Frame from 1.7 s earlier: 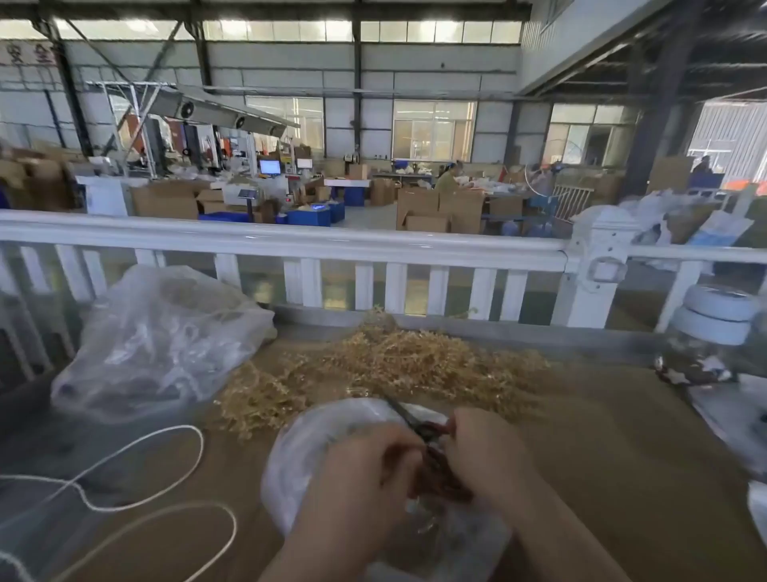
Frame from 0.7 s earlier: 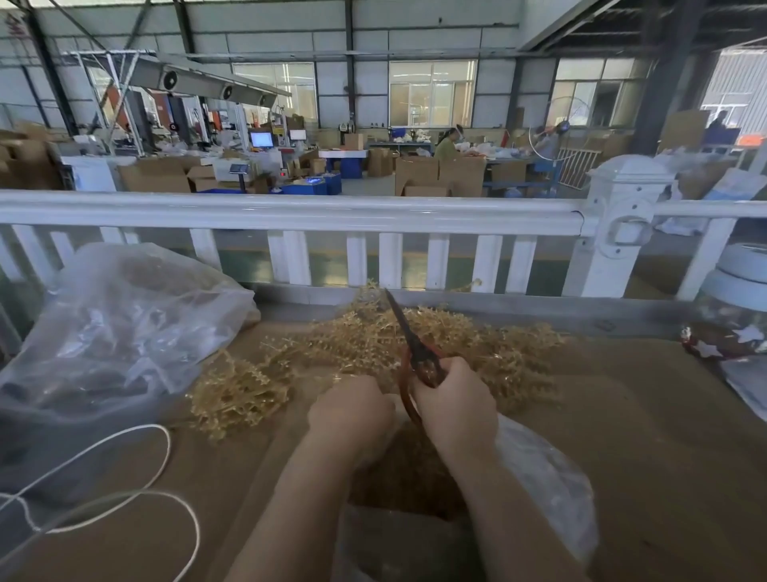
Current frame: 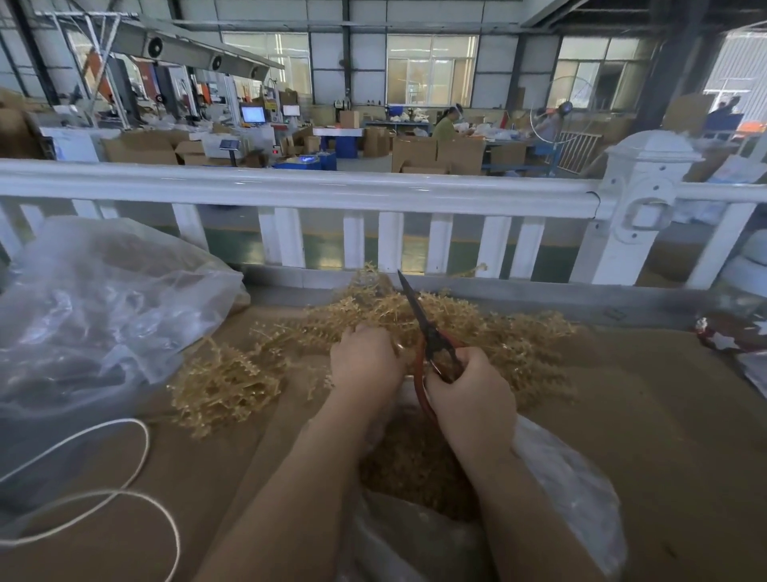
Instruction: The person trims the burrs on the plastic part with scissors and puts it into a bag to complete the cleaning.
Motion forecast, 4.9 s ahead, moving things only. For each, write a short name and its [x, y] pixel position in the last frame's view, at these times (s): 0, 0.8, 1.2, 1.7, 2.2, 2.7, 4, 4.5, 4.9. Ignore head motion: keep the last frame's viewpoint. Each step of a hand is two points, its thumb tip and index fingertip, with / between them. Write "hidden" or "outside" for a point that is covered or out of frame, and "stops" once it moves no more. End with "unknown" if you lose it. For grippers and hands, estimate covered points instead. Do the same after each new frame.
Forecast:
red-handled scissors: [431, 338] [445, 321] [464, 310] [465, 311] [449, 312] [451, 308] [425, 344] [421, 317] [423, 315]
gold plastic sprig: [389, 340] [412, 324] [419, 319] [388, 326] [380, 323] [385, 323] [377, 339] [360, 319] [357, 317]
left hand: [397, 348]/[391, 348] [426, 358]/[423, 361] [432, 354]/[429, 357] [414, 322]/[421, 327] [393, 326]/[393, 305] [423, 339]/[426, 332] [416, 374]/[423, 367] [383, 330]/[385, 330] [388, 334]/[390, 332]
right hand: [425, 357]/[449, 354] [413, 337]/[425, 347] [429, 333]/[446, 337] [430, 347]/[440, 337] [415, 340]/[431, 345] [416, 343]/[432, 337] [401, 345]/[420, 389] [394, 335]/[425, 338] [396, 336]/[423, 334]

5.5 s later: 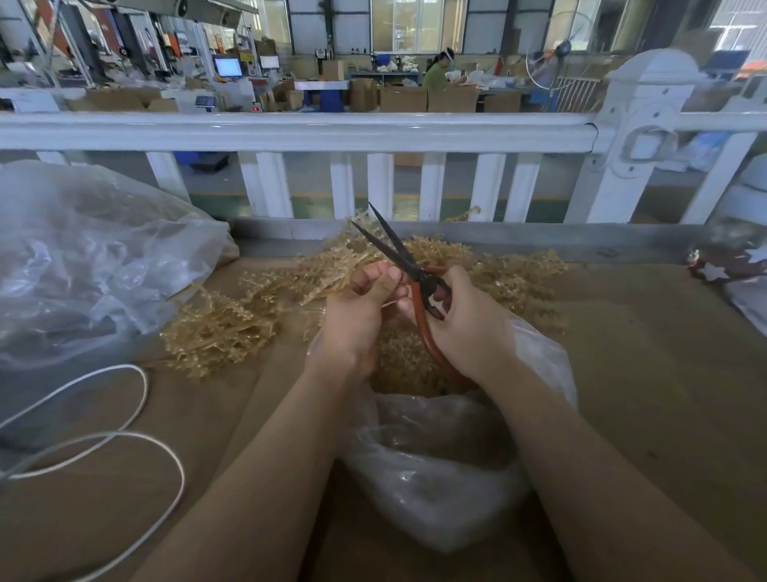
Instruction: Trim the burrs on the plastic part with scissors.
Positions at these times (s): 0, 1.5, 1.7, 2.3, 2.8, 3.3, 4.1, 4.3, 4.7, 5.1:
red-handled scissors: [421, 278] [416, 297] [415, 297] [416, 294] [415, 294] [418, 292] [416, 294] [416, 295] [418, 291] [437, 276]
gold plastic sprig: [354, 264] [337, 260] [335, 260] [336, 259] [335, 261] [333, 267] [330, 271] [330, 272] [335, 275] [361, 261]
left hand: [394, 275]/[399, 275] [371, 281]/[371, 271] [370, 280]/[372, 271] [378, 282]/[379, 274] [378, 283]/[378, 273] [385, 284]/[392, 279] [376, 283]/[377, 277] [376, 283]/[379, 280] [383, 287]/[384, 282] [326, 251]/[329, 251]
right hand: [396, 302]/[431, 290] [395, 319]/[438, 304] [394, 322]/[440, 308] [394, 318]/[443, 308] [396, 319]/[442, 311] [397, 319]/[444, 309] [396, 322]/[442, 310] [394, 321]/[440, 309] [397, 320]/[446, 309] [411, 304]/[455, 303]

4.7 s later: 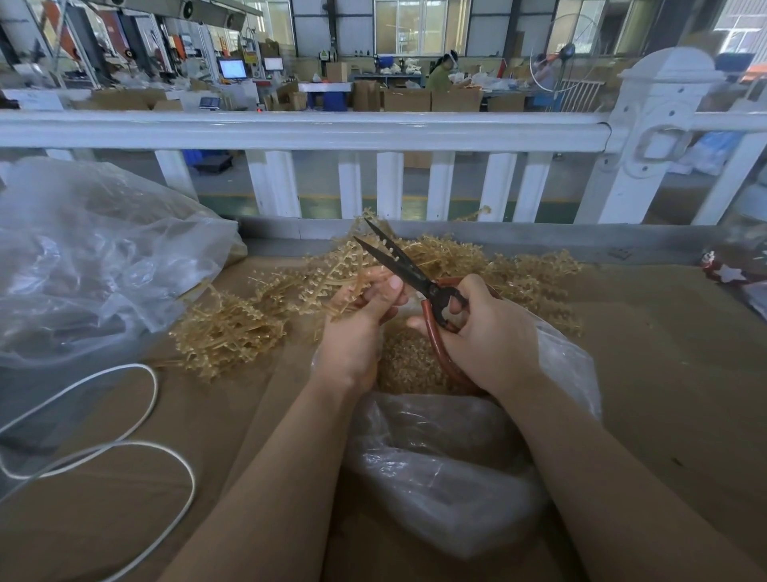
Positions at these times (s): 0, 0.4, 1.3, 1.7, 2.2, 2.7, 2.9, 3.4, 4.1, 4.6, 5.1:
red-handled scissors: [431, 290] [451, 275] [432, 297] stops
gold plastic sprig: [348, 274] [374, 260] [380, 275] [382, 276] [381, 277] [382, 278] [382, 279] [382, 283] stops
left hand: [396, 287]/[397, 281] [341, 249]/[340, 250] [370, 263]/[377, 268] [377, 266]/[384, 262] [376, 265]/[385, 265] [374, 268]/[382, 266] [375, 268]/[381, 263] [384, 275]/[389, 273] [382, 273]/[387, 264] [382, 275]/[391, 279] [386, 275]/[394, 278]
right hand: [411, 320]/[459, 309] [425, 304]/[468, 303] [414, 322]/[457, 311] stops

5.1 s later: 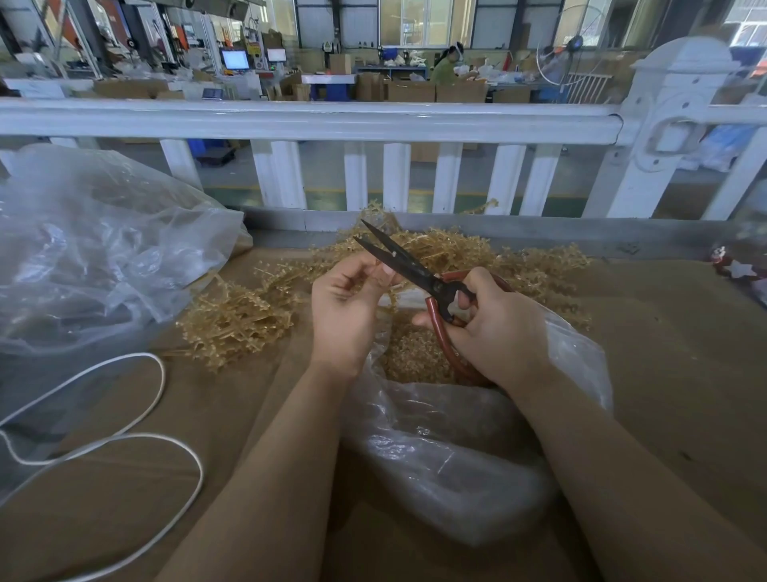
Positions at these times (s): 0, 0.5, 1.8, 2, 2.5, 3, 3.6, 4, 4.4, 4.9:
red-handled scissors: [436, 288] [440, 271] [437, 261] [448, 254] [457, 252] [452, 256] [442, 275] [438, 293] [439, 298] [447, 277]
gold plastic sprig: [386, 280] [384, 275] [389, 256] [392, 256] [387, 261] [385, 263] [382, 270] [383, 279] [378, 273] [388, 271]
left hand: [390, 269]/[398, 272] [377, 262]/[379, 264] [409, 283]/[406, 282] [414, 293]/[416, 282] [408, 292]/[409, 290] [409, 289]/[416, 290] [398, 279]/[412, 282] [391, 284]/[408, 284] [392, 286]/[401, 287] [410, 291]/[418, 291]
right hand: [417, 313]/[463, 302] [415, 304]/[455, 298] [405, 307]/[423, 287] [412, 301]/[434, 283] [416, 297]/[439, 283] [419, 298]/[436, 282] [416, 302]/[453, 285] [417, 320]/[454, 304] [421, 321]/[465, 314] [423, 300]/[449, 295]

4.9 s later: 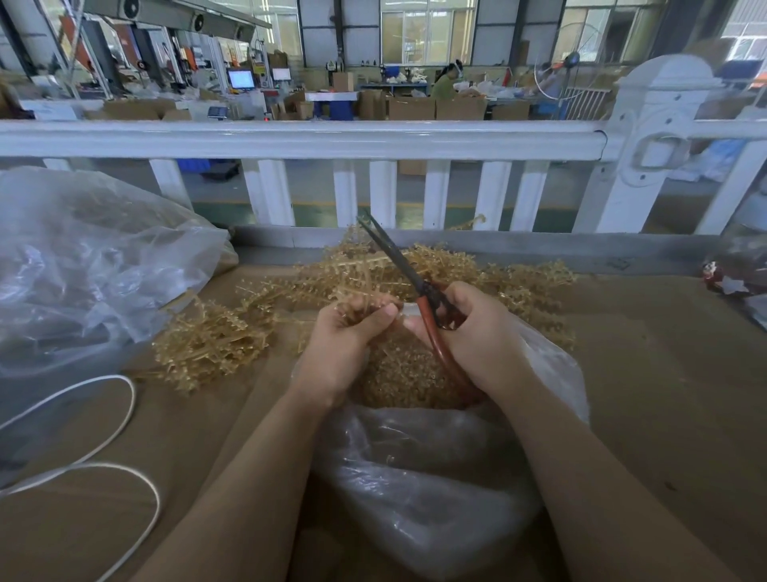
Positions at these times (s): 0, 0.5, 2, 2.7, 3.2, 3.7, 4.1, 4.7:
red-handled scissors: [427, 294] [434, 284] [427, 307] stops
gold plastic sprig: [368, 288] [385, 276] [384, 307] [384, 318] [382, 322] [379, 322] [383, 330] [381, 333]
left hand: [390, 309]/[399, 308] [380, 298]/[388, 307] [369, 293]/[374, 304] [364, 301]/[371, 302] [370, 303]/[375, 304] [366, 295]/[368, 288] [372, 298]/[372, 286] [365, 299]/[373, 302]
right hand: [401, 319]/[430, 313] [407, 322]/[424, 310] [403, 329]/[449, 315] [401, 336]/[442, 313] [401, 333]/[444, 318] [410, 327]/[454, 326] [415, 321]/[451, 317] [405, 326]/[442, 310]

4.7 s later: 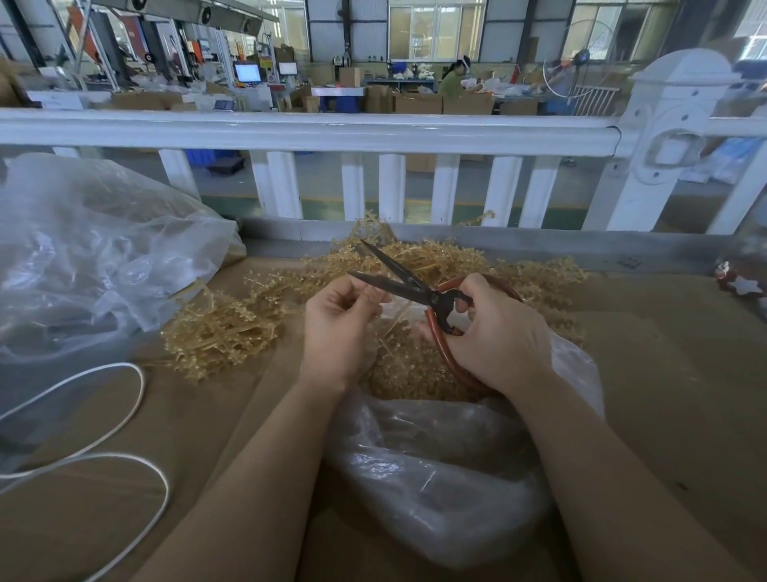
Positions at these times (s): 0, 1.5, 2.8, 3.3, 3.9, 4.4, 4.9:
red-handled scissors: [436, 299] [436, 302] [465, 261] [450, 267] [442, 275] [427, 298] [428, 300]
gold plastic sprig: [392, 325] [392, 323] [411, 278] [406, 275] [370, 260] [353, 257] [347, 265]
left hand: [376, 290]/[384, 294] [376, 290]/[389, 292] [427, 323]/[429, 329] [416, 316]/[420, 305] [389, 284]/[401, 282] [378, 289]/[384, 275] [375, 290]/[380, 280]
right hand: [416, 318]/[453, 304] [421, 321]/[465, 318] [426, 290]/[448, 285] [420, 296]/[437, 288] [423, 299]/[450, 299] [403, 324]/[441, 300] [406, 324]/[445, 306]

